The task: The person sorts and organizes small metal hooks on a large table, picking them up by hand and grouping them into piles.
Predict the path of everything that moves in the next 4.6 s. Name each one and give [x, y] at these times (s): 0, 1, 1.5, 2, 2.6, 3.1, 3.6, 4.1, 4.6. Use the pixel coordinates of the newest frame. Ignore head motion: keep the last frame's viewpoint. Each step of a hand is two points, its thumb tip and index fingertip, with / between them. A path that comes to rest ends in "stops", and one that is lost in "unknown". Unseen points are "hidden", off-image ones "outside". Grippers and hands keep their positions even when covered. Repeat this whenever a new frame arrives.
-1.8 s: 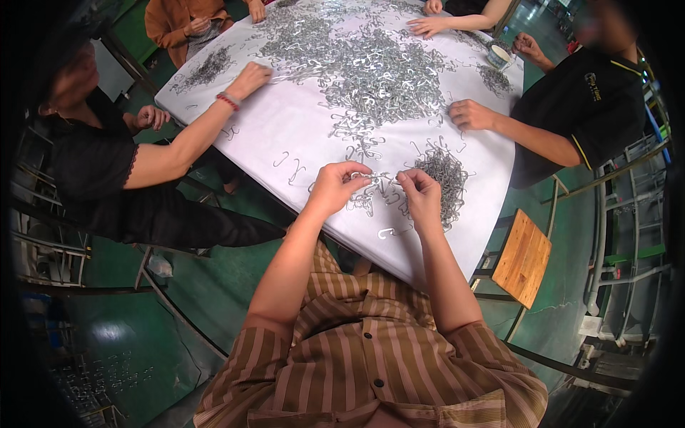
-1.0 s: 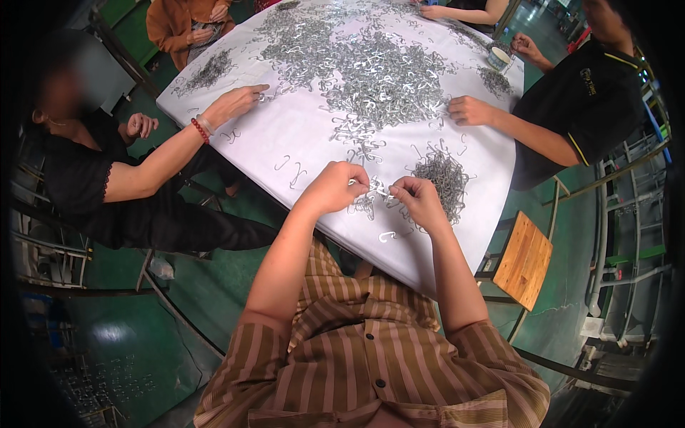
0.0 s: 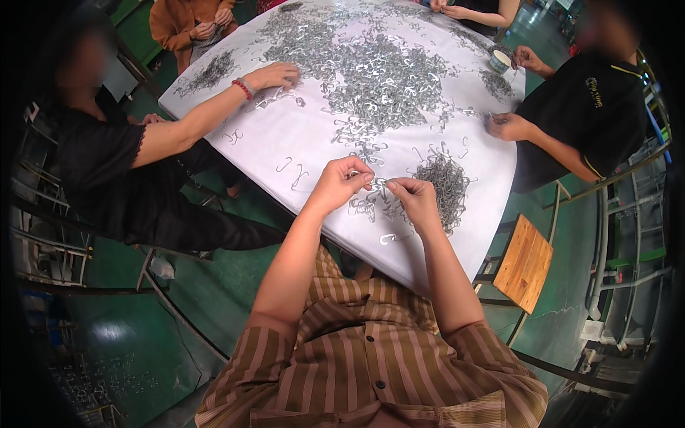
small bunch of metal hooks: [371, 180] [365, 174] [361, 181] hidden hidden [367, 209] [377, 208] [388, 212] [377, 215]
left hand: [371, 176]/[371, 176] [364, 171]/[364, 170] [359, 182]/[359, 174] [399, 240]/[396, 237] [397, 229]/[397, 226] [365, 212]/[362, 212] [375, 204]/[371, 203] [383, 212]/[384, 207] [372, 210]/[374, 204]
right hand: [388, 184]/[388, 185] [385, 177]/[385, 187] [386, 190]/[386, 191] [420, 212]/[424, 206] [420, 220]/[422, 217] [375, 193]/[378, 186] [396, 207]/[398, 204] [391, 233]/[391, 225] [378, 231]/[382, 225]

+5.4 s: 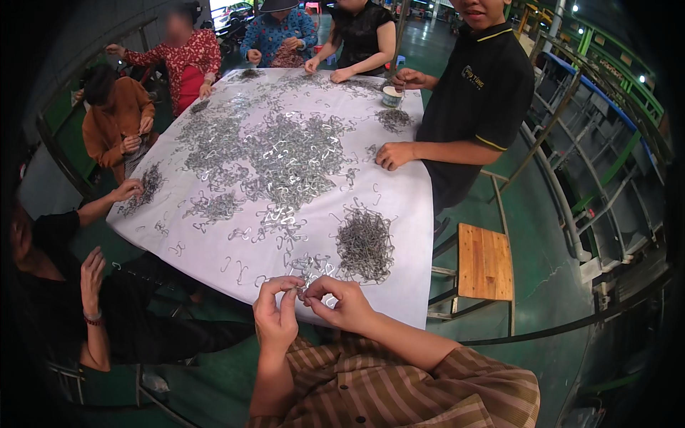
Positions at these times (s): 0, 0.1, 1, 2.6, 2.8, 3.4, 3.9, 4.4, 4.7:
small bunch of metal hooks: [301, 291] [301, 292] [279, 297] [305, 306] [299, 311] [304, 309] [320, 301] [333, 314] [367, 297]
shiny metal hook: hidden hidden hidden hidden [323, 247] [328, 248] [321, 295] hidden hidden
left hand: [291, 290]/[289, 286] [291, 291]/[289, 287] [274, 304]/[273, 299] [297, 308]/[298, 304] [293, 312]/[293, 309] [303, 309]/[300, 306] [318, 307]/[315, 304] [328, 323]/[325, 320] [332, 305]/[332, 300]
right hand: [310, 302]/[310, 295] [310, 302]/[309, 294] [337, 263]/[335, 253] [323, 253]/[320, 245] [328, 251]/[322, 243] [332, 248]/[326, 242] [320, 290]/[318, 285] [340, 317]/[337, 314] [373, 301]/[372, 298]

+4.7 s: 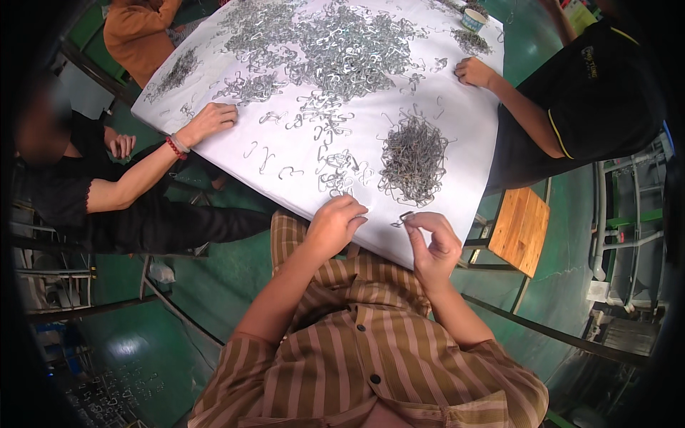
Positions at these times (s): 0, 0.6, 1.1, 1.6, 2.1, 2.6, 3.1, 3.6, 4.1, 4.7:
small bunch of metal hooks: [405, 219] [427, 204] [420, 201] [399, 198] [378, 194] [354, 202] [332, 237] [325, 242] [336, 241] [330, 244]
left hand: [361, 217]/[362, 211] [375, 144]/[377, 145] [364, 158]/[364, 156] [385, 182]/[381, 177] [356, 204]/[352, 199] [346, 206]/[342, 199] [329, 235]/[325, 231] [318, 243]/[315, 238] [331, 245]/[327, 242] [333, 260]/[329, 256]
right hand: [410, 226]/[410, 223] [432, 211]/[434, 208] [423, 208]/[425, 205] [407, 202]/[407, 198] [382, 201]/[388, 190] [360, 213]/[361, 199] [374, 211]/[376, 198] [369, 188]/[371, 174] [365, 171]/[365, 181] [333, 250]/[332, 242]

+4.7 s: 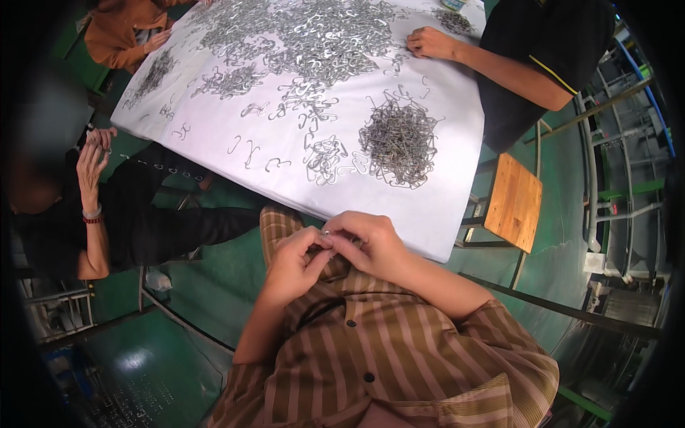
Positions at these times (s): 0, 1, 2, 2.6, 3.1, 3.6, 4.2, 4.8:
small bunch of metal hooks: [325, 234] [331, 250] [342, 233] [333, 229] [328, 232] [331, 235] [330, 232] [332, 248]
left hand: [330, 251]/[325, 247] [378, 159]/[389, 151] [347, 151]/[347, 153] [325, 226]/[326, 221] [316, 237]/[319, 231] [325, 237]/[327, 231] [321, 240]/[322, 226] [344, 164]/[352, 156]
right hand: [330, 240]/[328, 232] [335, 252]/[333, 245] [344, 240]/[345, 231] [336, 235]/[337, 228] [369, 168]/[372, 162] [358, 179]/[356, 176] [337, 235]/[335, 232] [344, 251]/[342, 248]

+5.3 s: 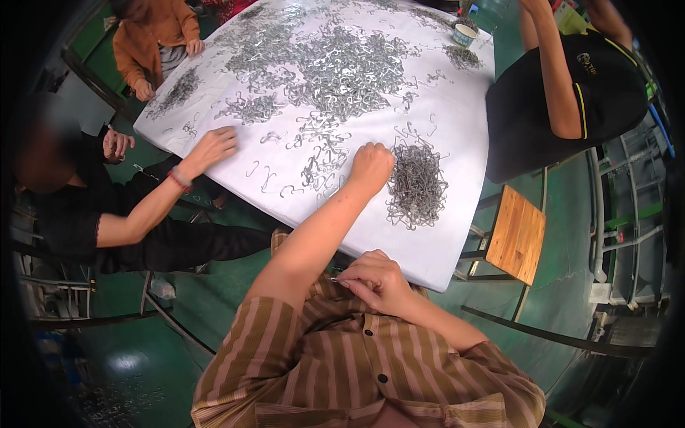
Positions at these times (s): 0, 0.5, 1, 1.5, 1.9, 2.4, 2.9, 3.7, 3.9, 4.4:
small bunch of metal hooks: [336, 279] [337, 279] [334, 276] [332, 276] [347, 253] [343, 250] [342, 253] [351, 243] [350, 246] [352, 250]
left hand: [379, 161]/[379, 163] [351, 198]/[355, 196] [357, 198]/[355, 198] [361, 193]/[362, 193] [338, 233]/[338, 230] [335, 248]/[335, 243] [337, 255]/[337, 252] [346, 254]/[345, 249] [347, 255]/[343, 250] [339, 216]/[338, 211]
right hand: [348, 285]/[344, 280] [349, 283]/[346, 280] [347, 282]/[344, 278] [345, 280]/[342, 277] [356, 258]/[354, 256] [353, 257]/[350, 251] [361, 183]/[360, 172] [355, 242]/[357, 239] [353, 245]/[355, 242] [355, 252]/[358, 249]

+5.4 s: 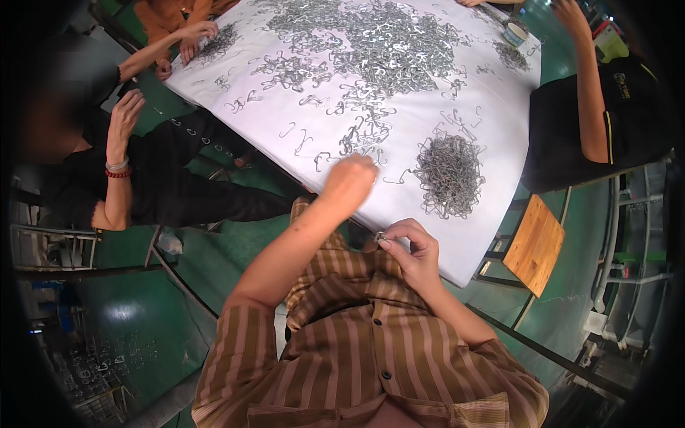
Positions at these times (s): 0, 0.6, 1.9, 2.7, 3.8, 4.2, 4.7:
small bunch of metal hooks: [379, 238] [385, 231] [376, 228] [387, 223] [378, 238] [373, 247] [372, 255]
left hand: [368, 178]/[369, 176] [383, 191]/[384, 191] [367, 232]/[371, 226] [376, 232]/[380, 224] [335, 166]/[327, 161] [441, 183]/[452, 168] [451, 145]/[460, 134]
right hand: [382, 242]/[385, 239] [388, 236]/[391, 236] [382, 164]/[389, 161] [392, 227]/[398, 225] [385, 244]/[391, 243] [380, 253]/[388, 250] [378, 260]/[384, 257]

